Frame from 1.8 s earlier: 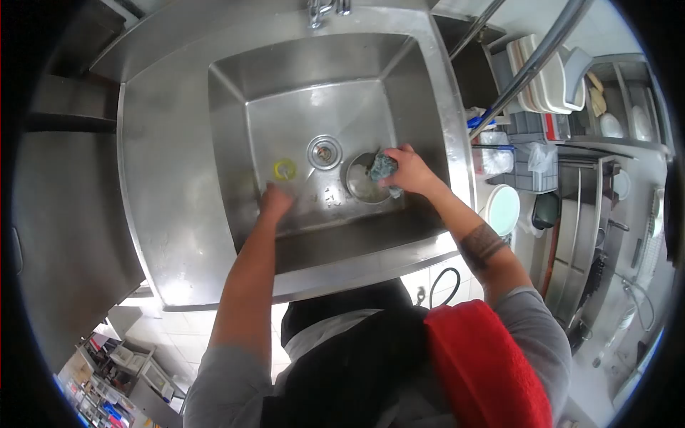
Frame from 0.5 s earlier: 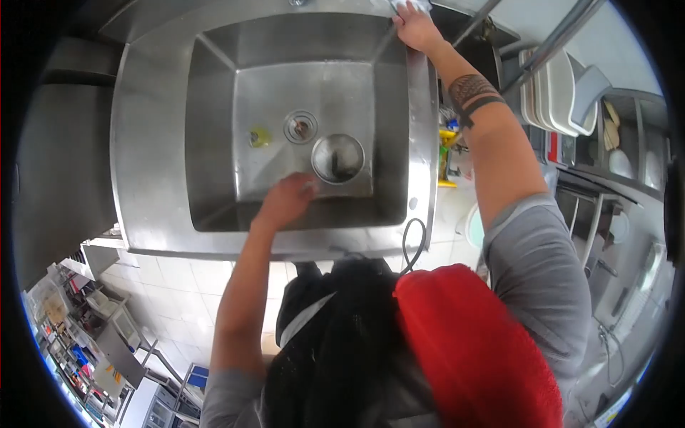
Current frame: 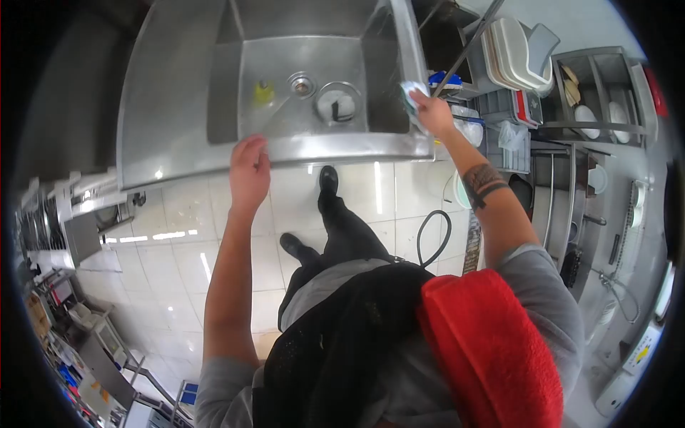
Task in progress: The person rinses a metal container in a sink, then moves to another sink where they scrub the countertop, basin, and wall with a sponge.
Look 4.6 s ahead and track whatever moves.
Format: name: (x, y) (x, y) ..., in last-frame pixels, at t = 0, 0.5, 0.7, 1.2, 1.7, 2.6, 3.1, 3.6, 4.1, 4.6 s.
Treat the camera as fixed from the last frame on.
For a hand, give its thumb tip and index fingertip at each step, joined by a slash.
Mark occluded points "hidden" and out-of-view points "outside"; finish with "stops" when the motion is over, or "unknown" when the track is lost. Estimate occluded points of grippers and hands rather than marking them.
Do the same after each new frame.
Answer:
blue-green sponge: (413, 94) (235, 152) (146, 174) (176, 132) (339, 103) (346, 106) (279, 82) (142, 45) outside (177, 23)
left hand: (264, 151)/(265, 143) (201, 284)/(201, 280) (159, 238)/(150, 227) (136, 154)/(117, 159) (137, 146)/(117, 148) (140, 142)/(121, 139) (136, 145)/(118, 142) (128, 147)/(117, 140) (130, 103)/(124, 93) (135, 87)/(130, 73)
right hand: (420, 105)/(409, 93) (256, 167)/(233, 161) (164, 181)/(150, 179) (187, 136)/(172, 126) (336, 112)/(338, 105) (336, 122)/(342, 111) (271, 88)/(284, 70) (139, 56)/(139, 41) (178, 10)/outside (181, 23)/(182, 7)

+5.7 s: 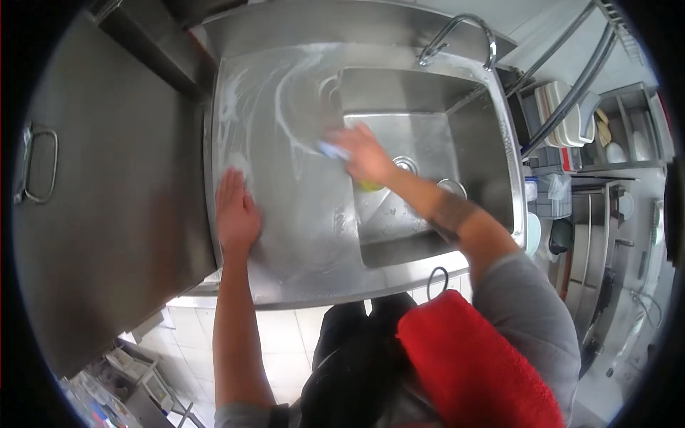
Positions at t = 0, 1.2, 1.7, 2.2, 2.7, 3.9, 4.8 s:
blue-green sponge: (333, 149) (474, 21) (428, 40) (418, 12) (234, 22) (391, 38) (284, 10)
left hand: (244, 194)/(240, 172) (246, 191)/(240, 167) (244, 189)/(238, 168) (243, 186)/(236, 167) (241, 185)/(234, 165) (244, 180)/(237, 162) (247, 181)/(239, 160)
right hand: (353, 160)/(330, 142) (479, 28)/(483, 19) (439, 38)/(435, 36) (421, 25)/outside (250, 30)/(234, 14) (396, 44)/(396, 30) (272, 33)/(271, 12)

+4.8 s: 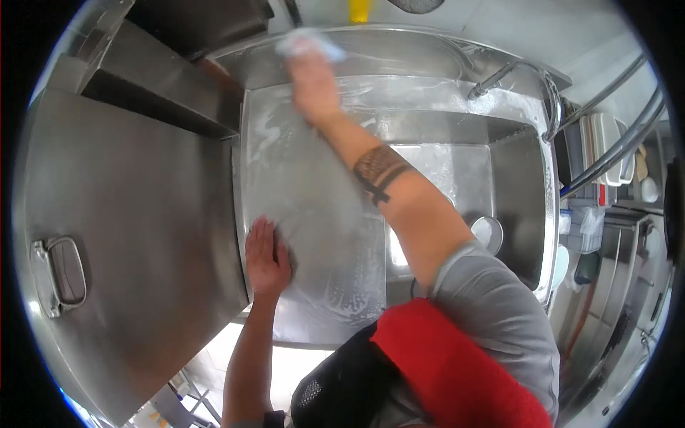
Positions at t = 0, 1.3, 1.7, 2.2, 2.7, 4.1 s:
blue-green sponge: (310, 46) (319, 81) (256, 150) (417, 101) (488, 97) (492, 312)
right hand: (299, 75)/(295, 49) (307, 98)/(314, 86) (272, 165)/(258, 150) (422, 122)/(418, 100) (486, 111)/(492, 102) (488, 324)/(491, 313)

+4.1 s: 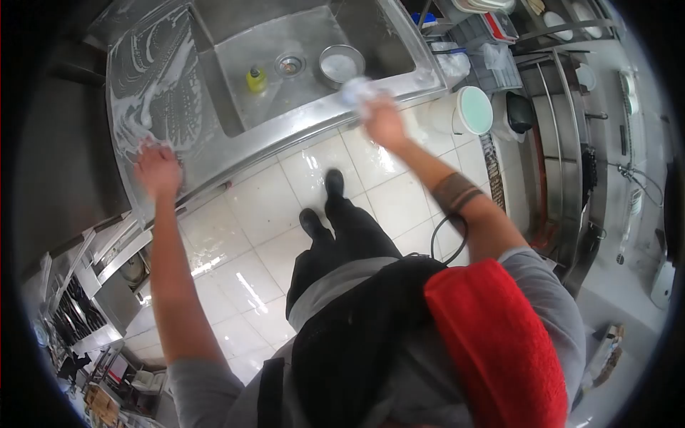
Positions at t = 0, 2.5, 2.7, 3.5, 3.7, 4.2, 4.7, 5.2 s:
blue-green sponge: (359, 95) outside outside (318, 4) (348, 13) (337, 12) (372, 93) (238, 130)
left hand: (163, 148)/(151, 142) (169, 50)/(154, 44) unknown
right hand: (366, 115)/(358, 96) outside (299, 4)/(302, 1) (320, 10)/(315, 9) (352, 22)/(347, 19) (340, 17)/(332, 12) (370, 89)/(363, 85) (247, 126)/(254, 133)

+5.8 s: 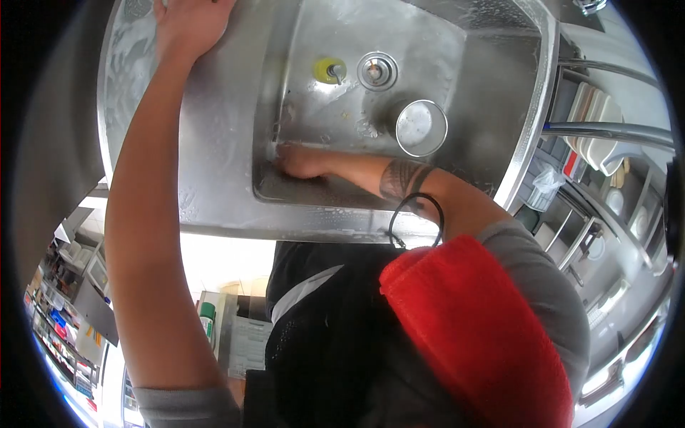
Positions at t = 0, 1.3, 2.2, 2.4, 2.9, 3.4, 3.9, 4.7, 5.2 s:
blue-green sponge: (283, 159) outside hidden hidden hidden hidden hidden hidden (481, 49)
right hand: (286, 164)/(294, 163) outside unknown

